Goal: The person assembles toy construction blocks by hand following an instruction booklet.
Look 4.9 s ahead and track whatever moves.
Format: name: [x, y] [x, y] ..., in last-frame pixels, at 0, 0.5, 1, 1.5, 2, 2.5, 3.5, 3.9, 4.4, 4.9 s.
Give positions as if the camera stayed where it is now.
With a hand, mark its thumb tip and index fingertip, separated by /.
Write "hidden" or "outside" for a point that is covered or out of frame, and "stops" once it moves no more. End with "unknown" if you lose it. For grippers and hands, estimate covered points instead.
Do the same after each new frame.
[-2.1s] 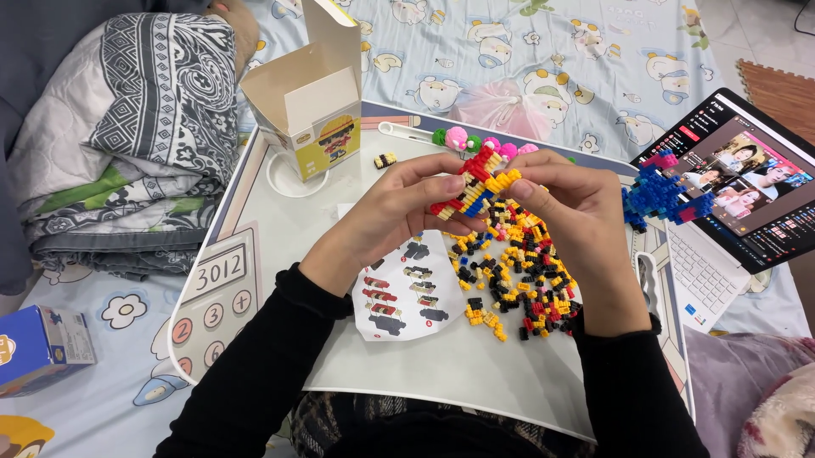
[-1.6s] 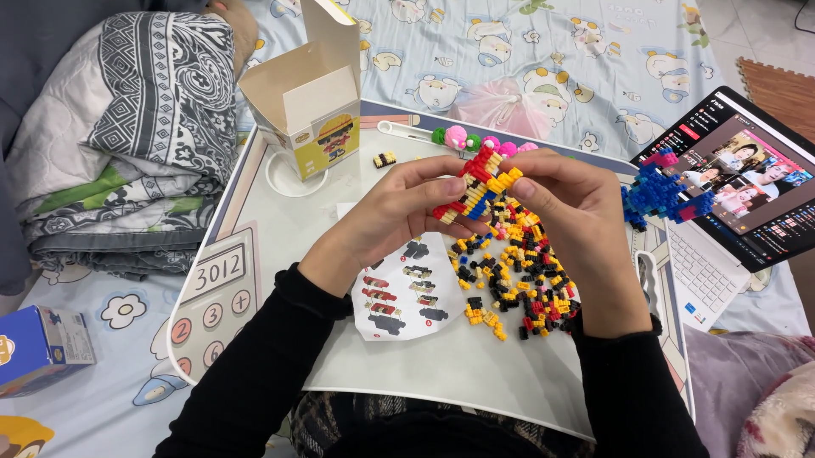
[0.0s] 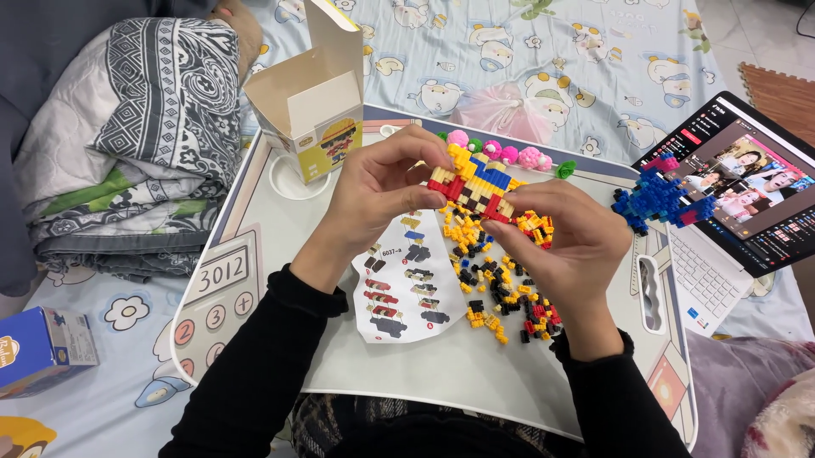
partly built block figure: [471, 183] [471, 167] [393, 167] [379, 177] [389, 179] stops
white instruction sheet: [404, 285] [404, 285] [404, 285] [389, 279] [385, 270] [388, 269] [390, 262] [389, 264] [395, 261] [401, 277]
small red brick: hidden hidden hidden hidden hidden hidden hidden hidden [539, 306] [541, 255]
left hand: [447, 200]/[447, 166] [458, 177]/[456, 152] [389, 169]/[385, 148] [369, 180]/[377, 158] [377, 159]/[381, 147] [388, 165]/[392, 163] [352, 212]/[351, 189] [357, 212]/[357, 187] [366, 191]/[367, 173] [408, 170]/[401, 156]
right hand: [495, 222]/[510, 198] [465, 214]/[483, 193] [438, 233]/[450, 214] [432, 256]/[438, 228] [430, 251]/[439, 229] [478, 266]/[475, 257] [467, 264]/[465, 257] [536, 274]/[524, 265] [542, 310]/[539, 305] [546, 264]/[543, 252]

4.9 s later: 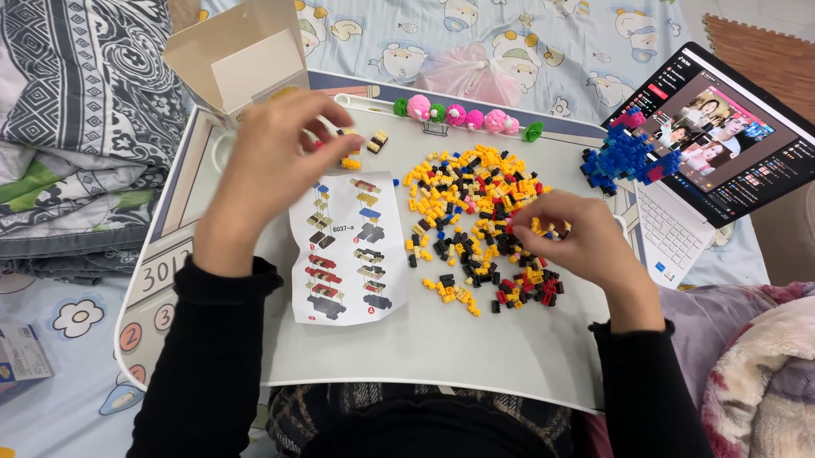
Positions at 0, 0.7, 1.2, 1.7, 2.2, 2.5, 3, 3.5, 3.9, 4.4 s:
small red brick: [511, 226] [414, 186] [408, 176] [406, 174] [404, 175] [406, 176] [411, 178] [410, 178] [412, 181] [413, 186]
left hand: [359, 144]/[350, 128] [412, 198]/[425, 169] [408, 180]/[421, 164] [404, 177]/[418, 165] [399, 176]/[419, 169] [401, 180]/[417, 164] [408, 182]/[420, 168] [405, 183]/[419, 170] [408, 183]/[421, 171] [411, 188]/[424, 177]
right hand: [516, 235]/[513, 223] [451, 234]/[458, 178] [489, 289]/[547, 225] [567, 211]/[592, 184] [523, 205]/[524, 180] [501, 215]/[499, 209] [478, 218]/[482, 212] [492, 215]/[490, 194] [518, 159]/[512, 150] [504, 146]/[496, 140]

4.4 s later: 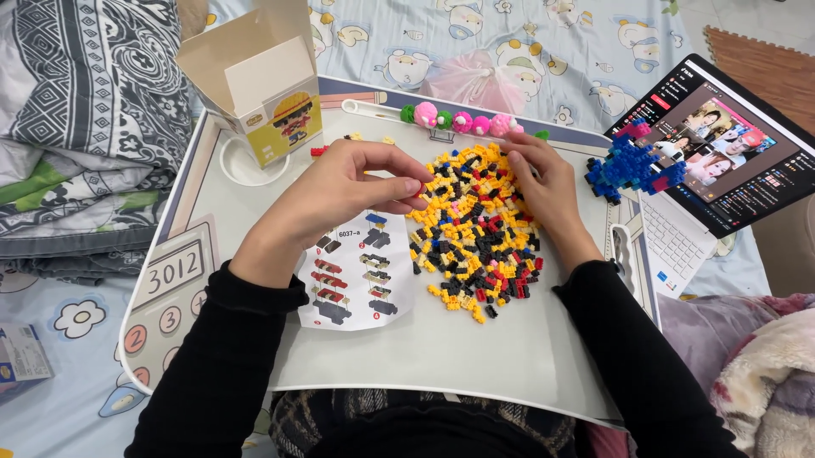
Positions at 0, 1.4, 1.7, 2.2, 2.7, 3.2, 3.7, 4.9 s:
small red brick: [422, 187] [419, 189] [420, 190] [422, 191] [421, 189] [430, 199] [438, 195] [446, 188]
small red brick: hidden hidden hidden [483, 227] [505, 209] [468, 196] [466, 189] [455, 187]
left hand: [420, 188]/[432, 178] [417, 188]/[431, 179] [417, 187]/[432, 178] [419, 189]/[433, 180] [418, 191]/[431, 178] [430, 210]/[441, 189] [445, 211]/[450, 184] [450, 209]/[453, 177]
right hand: [509, 149]/[501, 144] [493, 236]/[491, 231] [492, 238]/[489, 228] [492, 236]/[487, 226] [507, 222]/[503, 200] [468, 207]/[469, 185] [466, 192]/[467, 178] [461, 189]/[462, 176]

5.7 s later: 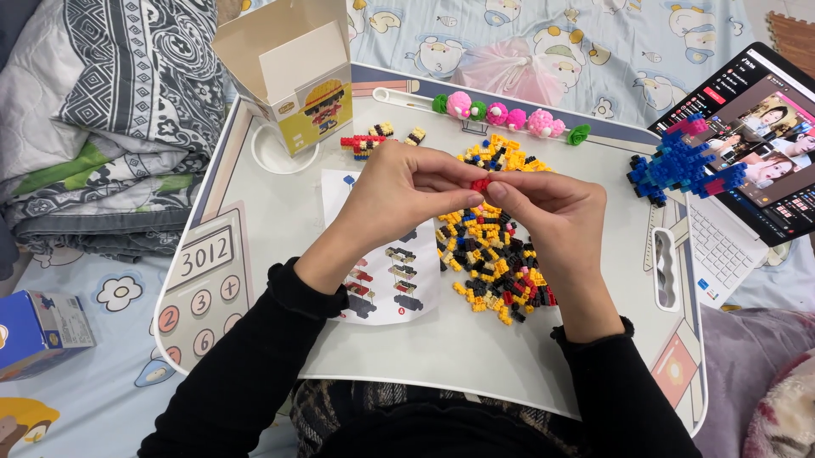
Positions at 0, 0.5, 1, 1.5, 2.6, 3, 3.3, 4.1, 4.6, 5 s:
small red brick: [478, 186] [479, 189] [475, 190] [475, 185] [464, 175] [462, 173] [464, 225] [443, 272] [426, 281] [428, 282]
small red brick: [485, 184] [485, 188] [480, 189] [478, 185] [472, 172] [470, 171] [473, 228] [448, 277] [433, 289] [435, 290]
left hand: [483, 205]/[490, 174] [482, 205]/[490, 177] [475, 203]/[479, 180] [474, 195]/[482, 177] [464, 193]/[471, 166] [464, 191]/[470, 164] [460, 239]/[475, 217] [434, 279]/[447, 273] [423, 294]/[434, 292] [424, 293]/[436, 292]
right hand: [484, 188]/[489, 172] [486, 192]/[491, 175] [475, 198]/[482, 176] [515, 252]/[510, 243] [524, 271]/[520, 266] [560, 258]/[555, 251] [561, 276]/[559, 271] [540, 313]/[543, 303] [596, 262]/[600, 240] [585, 224]/[583, 212]

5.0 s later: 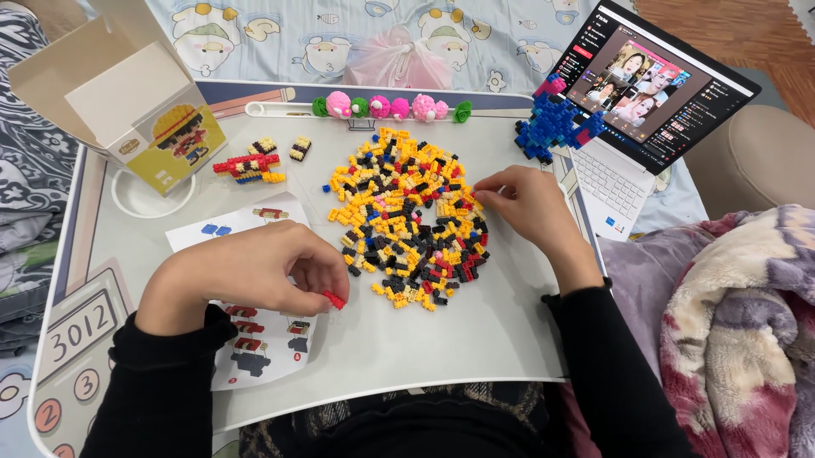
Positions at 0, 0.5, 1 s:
small red brick: [330, 296] [335, 300] [310, 282]
small red brick: [339, 303] [344, 305] [320, 289]
left hand: [325, 310]/[342, 303] [331, 313]/[353, 304] [309, 291]/[332, 286]
right hand: [478, 198]/[476, 187] [467, 202]/[464, 188] [393, 190]/[385, 176]

